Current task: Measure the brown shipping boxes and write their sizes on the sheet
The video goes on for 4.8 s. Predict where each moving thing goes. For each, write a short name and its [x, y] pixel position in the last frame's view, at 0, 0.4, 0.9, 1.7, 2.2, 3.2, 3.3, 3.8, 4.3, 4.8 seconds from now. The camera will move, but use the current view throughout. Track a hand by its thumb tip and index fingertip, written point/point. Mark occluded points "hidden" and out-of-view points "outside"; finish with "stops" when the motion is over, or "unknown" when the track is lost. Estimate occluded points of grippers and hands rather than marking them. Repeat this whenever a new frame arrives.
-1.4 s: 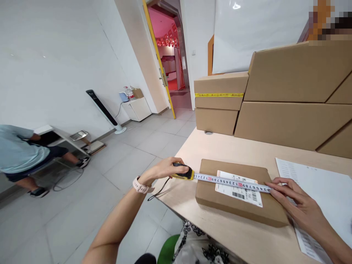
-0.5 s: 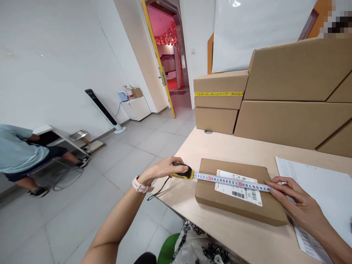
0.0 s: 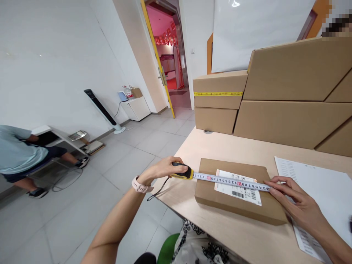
yellow and black tape measure: [183, 172] [183, 173] [201, 259] outside outside outside outside outside stops
left hand: [188, 168]/[185, 171] [188, 171]/[184, 172] outside/[220, 235] outside/[257, 247] outside/[250, 224] [239, 239]/[239, 213] [241, 242]/[239, 214] [249, 255]/[241, 216] [251, 262]/[242, 217] [250, 259]/[241, 217]
right hand: [272, 190]/[264, 185] [272, 190]/[265, 184] [291, 157]/[281, 150] [236, 162]/[230, 161] [235, 163]/[233, 164] [238, 165]/[236, 166] stops

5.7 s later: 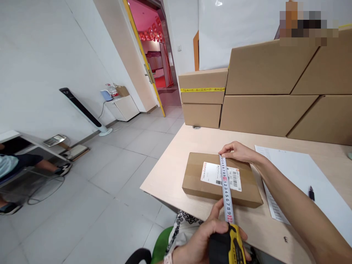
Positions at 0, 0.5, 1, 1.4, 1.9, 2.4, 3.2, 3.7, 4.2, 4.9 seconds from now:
yellow and black tape measure: [227, 243] [209, 237] [174, 228] [171, 180] [187, 207] [196, 215] [202, 215] [208, 218] [209, 220] [210, 221]
small brown box with shipping label: [221, 179] [221, 179] [221, 178] [222, 157] [220, 149] [219, 155] [219, 152] stops
left hand: [225, 227]/[231, 197] [211, 228]/[215, 189] [169, 206]/[171, 184] [169, 163]/[174, 145] [186, 181]/[201, 163] [201, 190]/[216, 176] [209, 192]/[220, 178] [214, 192]/[227, 179] stops
right hand: [221, 156]/[219, 157] [229, 145]/[224, 143] [260, 208]/[254, 196] [250, 178]/[256, 164] [241, 157]/[249, 140] [237, 165]/[245, 146] [231, 132]/[221, 138] [230, 135]/[220, 140] stops

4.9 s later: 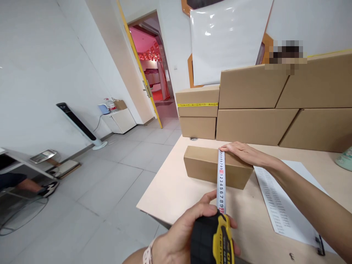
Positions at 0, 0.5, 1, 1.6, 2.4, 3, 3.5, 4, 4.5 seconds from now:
yellow and black tape measure: [212, 239] [212, 238] [197, 219] [203, 208] [192, 194] stops
black and clear pen: [318, 241] [318, 241] [318, 241] [319, 213] outside [347, 236] [345, 232] stops
left hand: [214, 207]/[225, 191] [215, 208]/[225, 190] [199, 246]/[218, 196] [201, 216]/[219, 193] outside/[282, 240] outside/[302, 248] outside/[303, 248] stops
right hand: [226, 146]/[218, 153] [225, 146]/[219, 154] [278, 173]/[267, 166] [294, 209]/[292, 206] outside [294, 213]/[299, 218] [293, 215]/[307, 232] stops

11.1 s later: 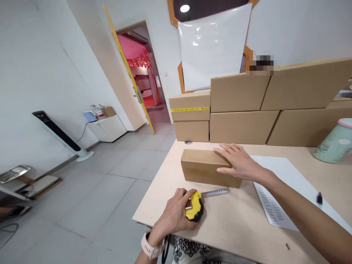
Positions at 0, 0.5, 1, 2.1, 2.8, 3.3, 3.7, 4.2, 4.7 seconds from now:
yellow and black tape measure: [193, 207] [189, 200] [184, 191] [165, 187] [156, 194] [158, 190] stops
small brown box with shipping label: [211, 167] [213, 190] [213, 195] stops
right hand: [218, 169]/[214, 152] [236, 204]/[217, 197] [254, 184]/[246, 178] [238, 181]/[234, 181] [238, 183]/[236, 184] [237, 180]/[237, 177] stops

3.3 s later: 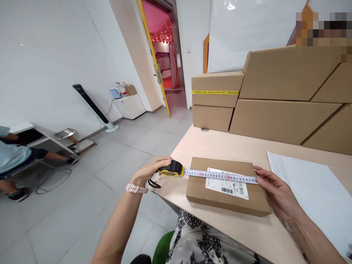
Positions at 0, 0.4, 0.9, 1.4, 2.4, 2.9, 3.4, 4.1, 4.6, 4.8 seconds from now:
yellow and black tape measure: [172, 169] [173, 169] [172, 170] [173, 169] [173, 175] [212, 246] [241, 243] stops
left hand: [173, 161]/[174, 167] [173, 162]/[174, 167] [173, 163]/[175, 167] [173, 162]/[174, 168] [172, 171]/[176, 172] outside/[227, 228] outside/[243, 217] [243, 258]/[241, 208] stops
right hand: [258, 177]/[257, 173] [257, 177]/[256, 172] [257, 177]/[256, 172] [257, 177]/[256, 172] [261, 176]/[261, 172] [251, 161]/[248, 159] [224, 159]/[223, 158] [226, 160]/[225, 161] stops

